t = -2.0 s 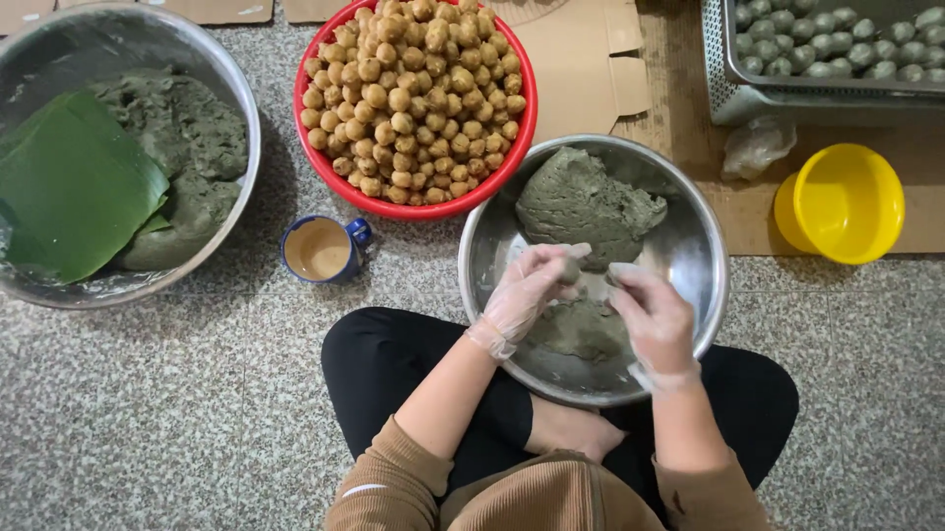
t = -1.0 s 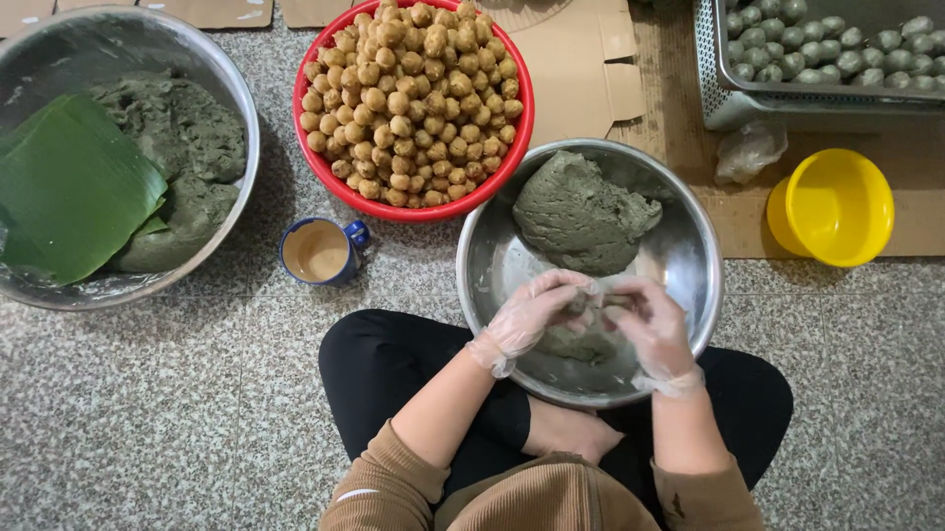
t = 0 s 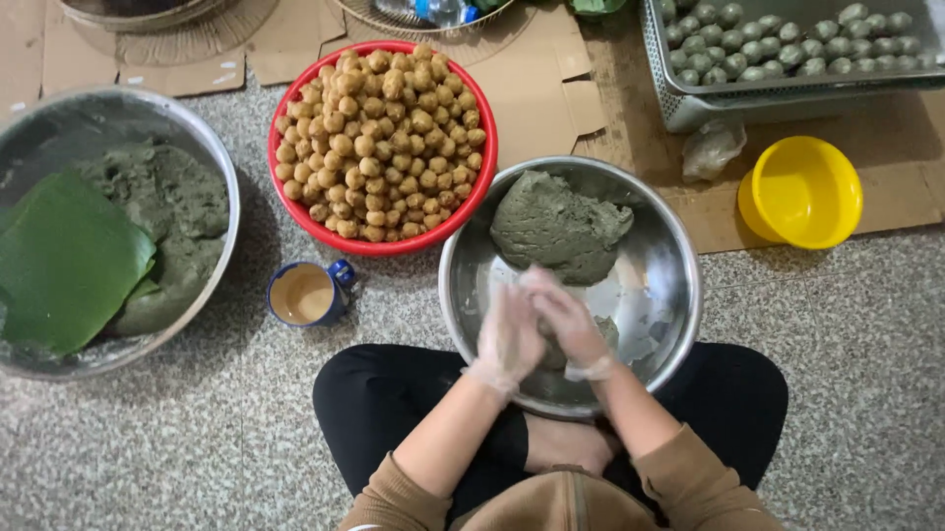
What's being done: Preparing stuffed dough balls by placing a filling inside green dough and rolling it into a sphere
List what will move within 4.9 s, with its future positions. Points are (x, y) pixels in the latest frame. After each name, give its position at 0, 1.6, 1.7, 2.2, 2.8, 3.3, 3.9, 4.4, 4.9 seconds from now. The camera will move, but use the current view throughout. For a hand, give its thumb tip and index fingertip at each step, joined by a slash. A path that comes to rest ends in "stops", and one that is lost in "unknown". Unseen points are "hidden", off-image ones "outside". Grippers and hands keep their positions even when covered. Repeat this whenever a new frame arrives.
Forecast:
green dough ball: hidden (519, 274) (524, 276) (547, 289) (552, 301) hidden hidden (766, 36) hidden
left hand: (504, 279)/(530, 273) (512, 258)/(520, 251) (514, 260)/(523, 251) (535, 283)/(544, 266) (542, 288)/(554, 280) (509, 292)/(562, 277) (495, 275)/(526, 277) (508, 258)/(542, 264) (494, 266)/(536, 273)
right hand: (539, 301)/(525, 281) (537, 300)/(540, 298) (543, 298)/(543, 303) (552, 297)/(550, 276) (574, 306)/(564, 292) (460, 378)/(473, 290) (512, 330)/(517, 276) (794, 11)/(763, 20) outside

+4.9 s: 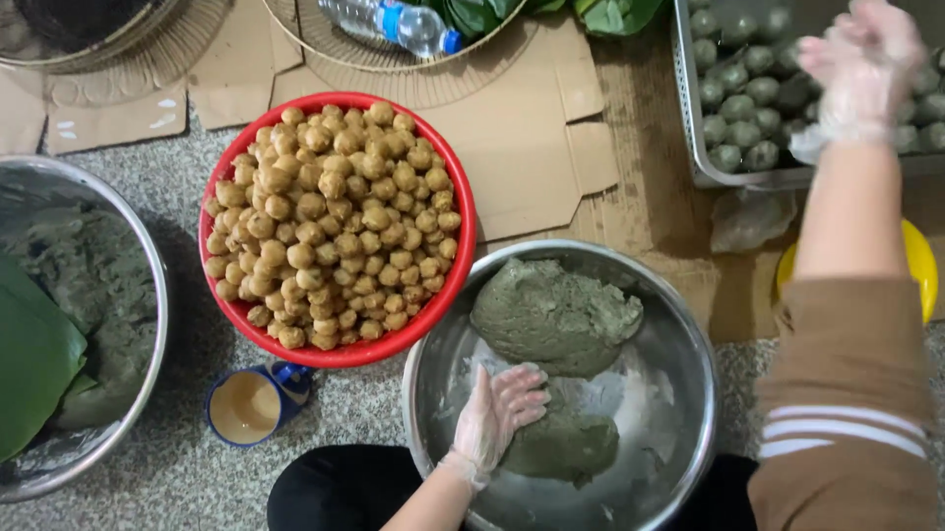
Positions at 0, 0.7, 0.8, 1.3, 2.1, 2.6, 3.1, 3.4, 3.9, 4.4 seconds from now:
green dough ball: hidden hidden hidden hidden hidden (564, 453) (548, 434) hidden hidden hidden
small flat lump of green dough: (563, 445) (563, 445) (563, 445) (557, 449) (569, 474) (605, 473) (616, 502) stops
left hand: (476, 367)/(525, 370) (477, 365)/(508, 374) (483, 368)/(513, 376) (537, 407)/(539, 421) (553, 418)/(554, 437) (557, 431)/(568, 421) (541, 400)/(550, 395) (517, 397)/(540, 381) (497, 457)/(564, 400) (493, 470)/(585, 411)
right hand: (856, 11)/(865, 27) (574, 471)/(598, 416) (574, 472)/(594, 419) (559, 474)/(591, 469) (549, 481)/(551, 457) (549, 480)/(558, 459) (568, 456)/(570, 416) (510, 530)/(518, 427) outside/(466, 421) (499, 479)/(527, 357)

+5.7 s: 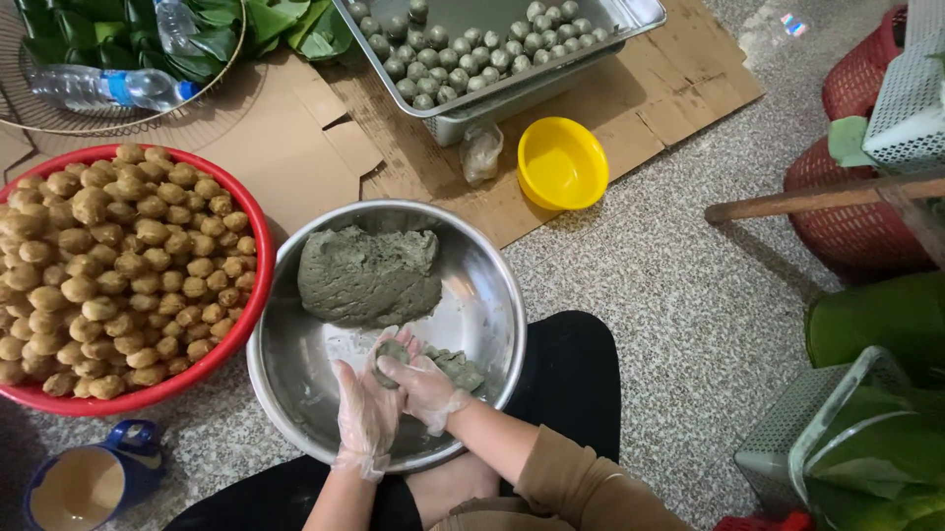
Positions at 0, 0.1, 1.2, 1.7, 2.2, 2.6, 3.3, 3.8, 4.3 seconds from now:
green dough ball: (390, 361) (385, 359) hidden hidden (398, 378) (413, 385) (422, 379) (419, 376) (413, 375)
yellow filling ball: hidden hidden hidden (231, 317) (412, 366) (423, 365) (421, 364) (420, 368) (413, 367)
left hand: (336, 364)/(393, 333) (338, 366)/(389, 333) (455, 385)/(460, 376) (416, 384)/(423, 371) (381, 365)/(391, 360) (395, 365)/(419, 370) (415, 374)/(424, 359) (415, 378)/(410, 342) (417, 384)/(414, 364)
right hand: (386, 363)/(379, 347) (384, 367)/(372, 356) (205, 371)/(214, 370) (230, 330)/(236, 312) (408, 373)/(399, 343) (421, 380)/(423, 357) (430, 367)/(434, 348) (424, 377)/(406, 351) (427, 374)/(410, 352)

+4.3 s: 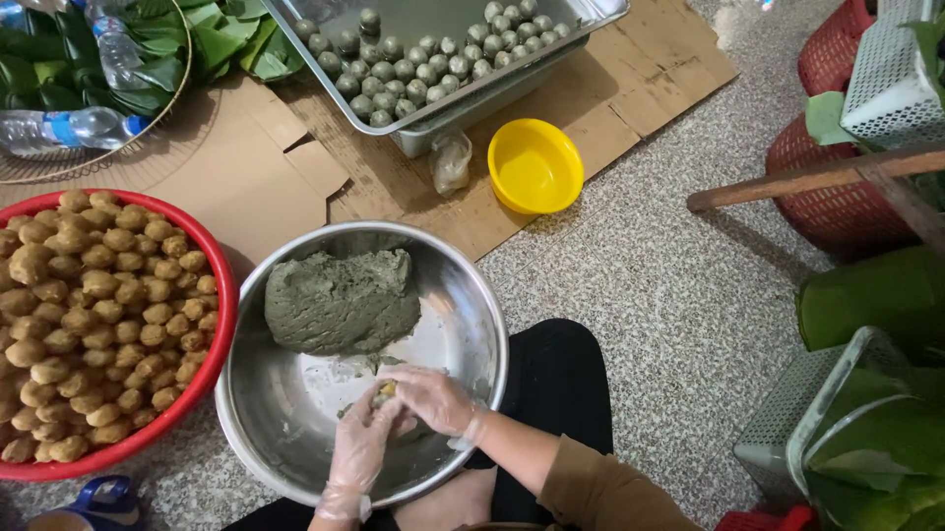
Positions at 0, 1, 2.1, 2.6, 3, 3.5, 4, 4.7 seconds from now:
green dough ball: (387, 398) (396, 379) (403, 400) (403, 394) (395, 399) (395, 400) (390, 398) (372, 399)
left hand: (393, 405)/(390, 384) (402, 400)/(385, 366) (403, 411)/(393, 389) (400, 411)/(384, 393) (394, 415)/(389, 404) (402, 413)/(395, 388) (375, 391)/(388, 397) (364, 379)/(379, 371)
right hand: (398, 399)/(381, 376) (401, 391)/(395, 361) (419, 386)/(410, 379) (413, 406)/(406, 378) (397, 420)/(386, 393) (386, 424)/(379, 392) (399, 409)/(399, 393) (418, 370)/(418, 368)

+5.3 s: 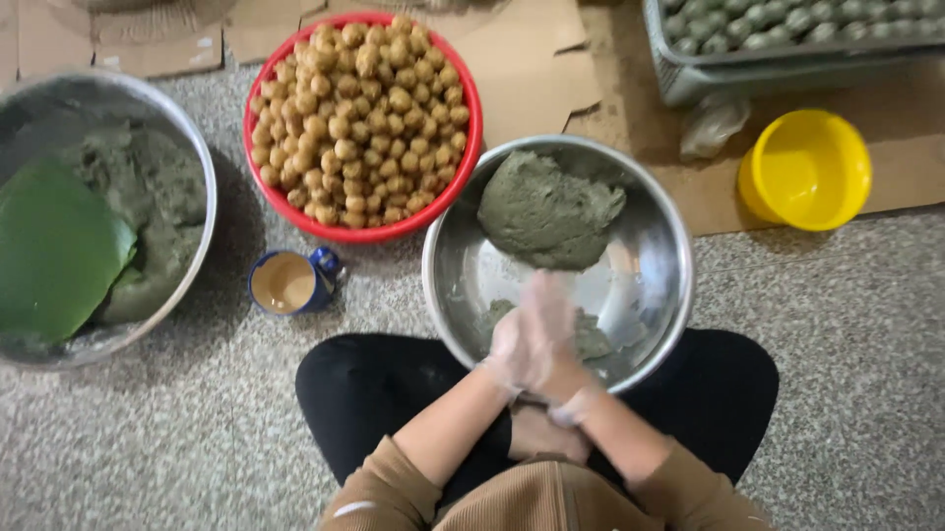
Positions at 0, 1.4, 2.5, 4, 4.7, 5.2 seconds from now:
green dough ball: hidden hidden (554, 285) hidden hidden (572, 305)
left hand: (525, 346)/(537, 308) (540, 286)/(536, 263) (543, 284)/(553, 263) (506, 287)/(546, 276) (522, 294)/(562, 280) (525, 297)/(563, 295)
right hand: (524, 315)/(534, 271) (576, 277)/(579, 255) (555, 301)/(555, 281) (490, 312)/(523, 235) (503, 329)/(551, 237) (580, 284)/(562, 272)

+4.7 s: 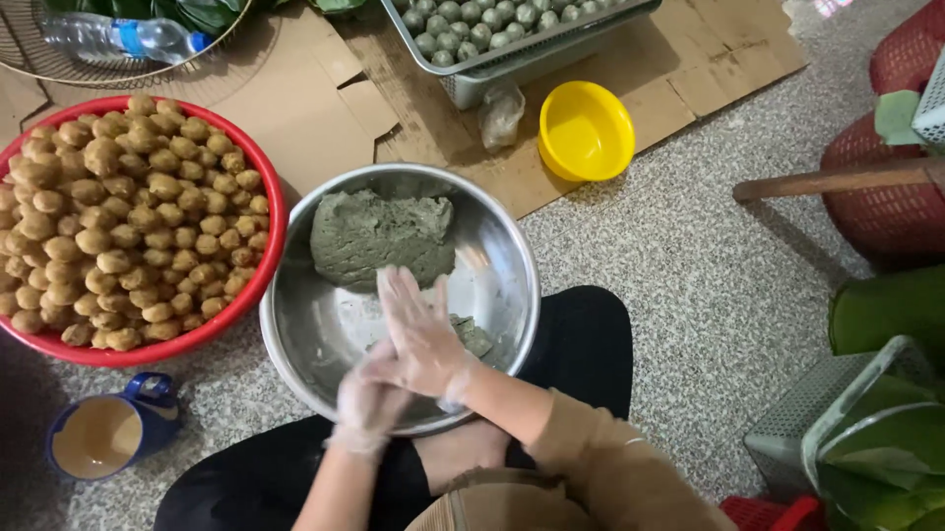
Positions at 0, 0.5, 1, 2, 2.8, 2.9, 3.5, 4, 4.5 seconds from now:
green dough ball: hidden (429, 327) (449, 305) (474, 8) hidden hidden hidden hidden hidden
small flat lump of green dough: (468, 338) (468, 338) (468, 338) (468, 338) (468, 338) (468, 338) (429, 355) (450, 357) (449, 367)
left hand: (356, 349)/(401, 313) (367, 346)/(408, 326) (353, 317)/(367, 308) (359, 299)/(376, 298) (354, 290)/(373, 296) (356, 295)/(373, 299) (403, 319)/(411, 327) (430, 343)/(434, 344) (443, 337)/(431, 321)
right hand: (349, 393)/(365, 281) (428, 304)/(409, 299) (457, 280)/(428, 293) outside (412, 336)/(437, 303) (430, 333)/(460, 299) (451, 364)/(452, 323) (443, 346)/(440, 313) (432, 383)/(432, 333)

